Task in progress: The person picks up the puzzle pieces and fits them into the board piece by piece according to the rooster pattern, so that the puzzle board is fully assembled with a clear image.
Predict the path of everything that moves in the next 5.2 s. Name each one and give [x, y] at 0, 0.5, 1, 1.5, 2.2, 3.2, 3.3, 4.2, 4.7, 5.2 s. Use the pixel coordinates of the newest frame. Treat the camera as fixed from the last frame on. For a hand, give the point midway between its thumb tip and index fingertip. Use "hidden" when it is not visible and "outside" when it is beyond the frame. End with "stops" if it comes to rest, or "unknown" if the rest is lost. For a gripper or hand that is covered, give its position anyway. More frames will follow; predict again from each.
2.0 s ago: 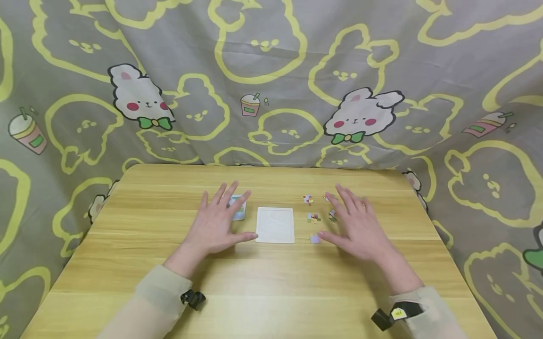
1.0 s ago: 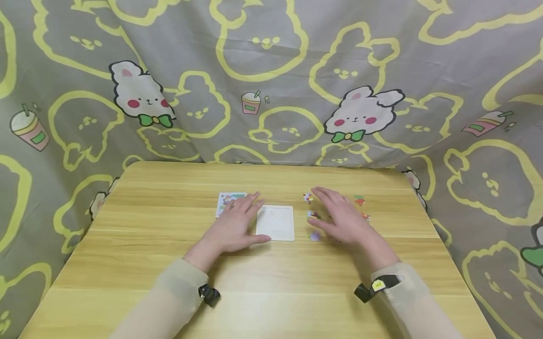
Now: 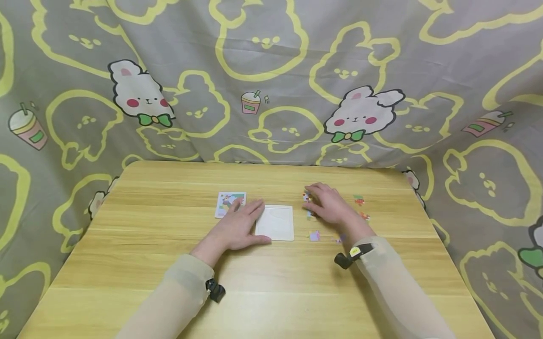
white and purple puzzle piece: [306, 197] [307, 197] [308, 197] [308, 197] [308, 197] [301, 192] [300, 193] [280, 201] [272, 208] [267, 213]
right hand: [305, 196] [306, 198] [307, 199] [307, 198] [309, 196] [303, 192] [301, 192] [281, 201] [273, 206] [267, 214]

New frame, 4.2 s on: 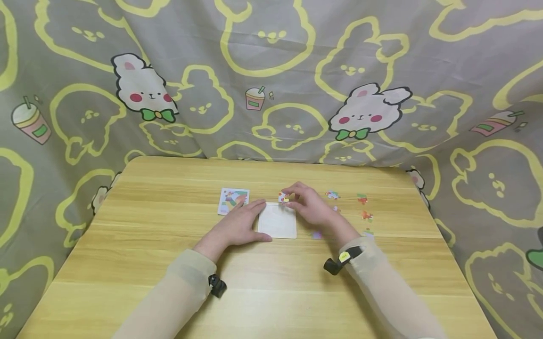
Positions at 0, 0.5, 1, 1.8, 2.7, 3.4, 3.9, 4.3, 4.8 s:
white and purple puzzle piece: [283, 199] [275, 206] [271, 211] stops
right hand: [284, 199] [276, 204] [270, 212] [271, 211] [268, 210] [279, 204] [306, 198] [323, 194] [332, 195]

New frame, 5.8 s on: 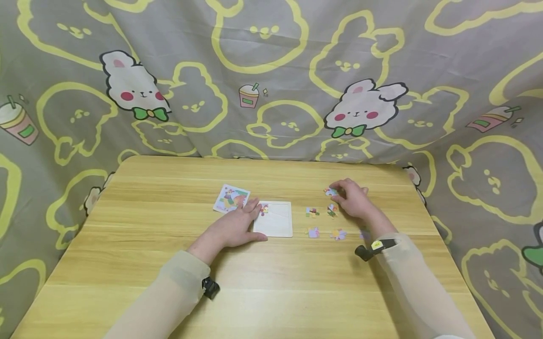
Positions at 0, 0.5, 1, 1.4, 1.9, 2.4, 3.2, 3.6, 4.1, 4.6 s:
light blue puzzle piece: [331, 192] [330, 192] [329, 191] [322, 188] [308, 191] [292, 197] [276, 205] [273, 206] stops
right hand: [332, 192] [331, 193] [330, 191] [323, 189] [307, 191] [291, 198] [275, 206] stops

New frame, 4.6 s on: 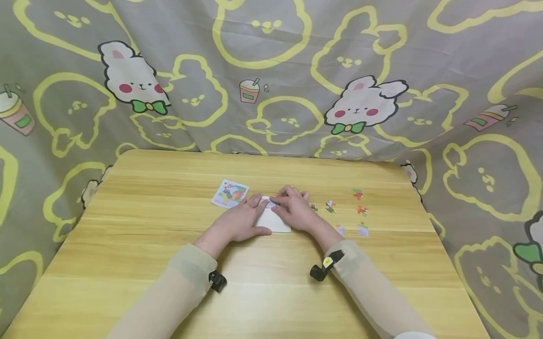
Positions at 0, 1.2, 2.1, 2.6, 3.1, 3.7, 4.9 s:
right hand: [271, 204] [273, 203] [310, 196] [336, 191] [351, 189] [361, 193] [358, 188]

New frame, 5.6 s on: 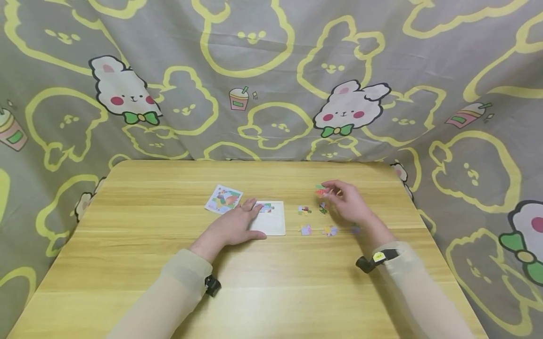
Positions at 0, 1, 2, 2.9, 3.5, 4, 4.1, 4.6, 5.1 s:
green and red puzzle piece: [322, 192] [287, 201] [276, 208] stops
right hand: [323, 191] [289, 201] [277, 207] [275, 208] [275, 209] [276, 208] [275, 208] [284, 205] [305, 208]

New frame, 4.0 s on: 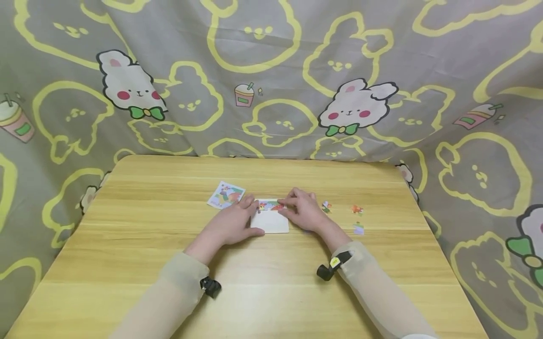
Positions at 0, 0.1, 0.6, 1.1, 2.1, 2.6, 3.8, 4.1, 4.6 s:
blue, yellow and brown puzzle piece: [307, 209] [307, 209] [307, 209] [307, 209] [305, 208] [303, 207] [267, 213] [262, 215] [260, 216]
right hand: [279, 206] [278, 206] [287, 203] [308, 207] [308, 211] [306, 208] [270, 212] [265, 214] [261, 215]

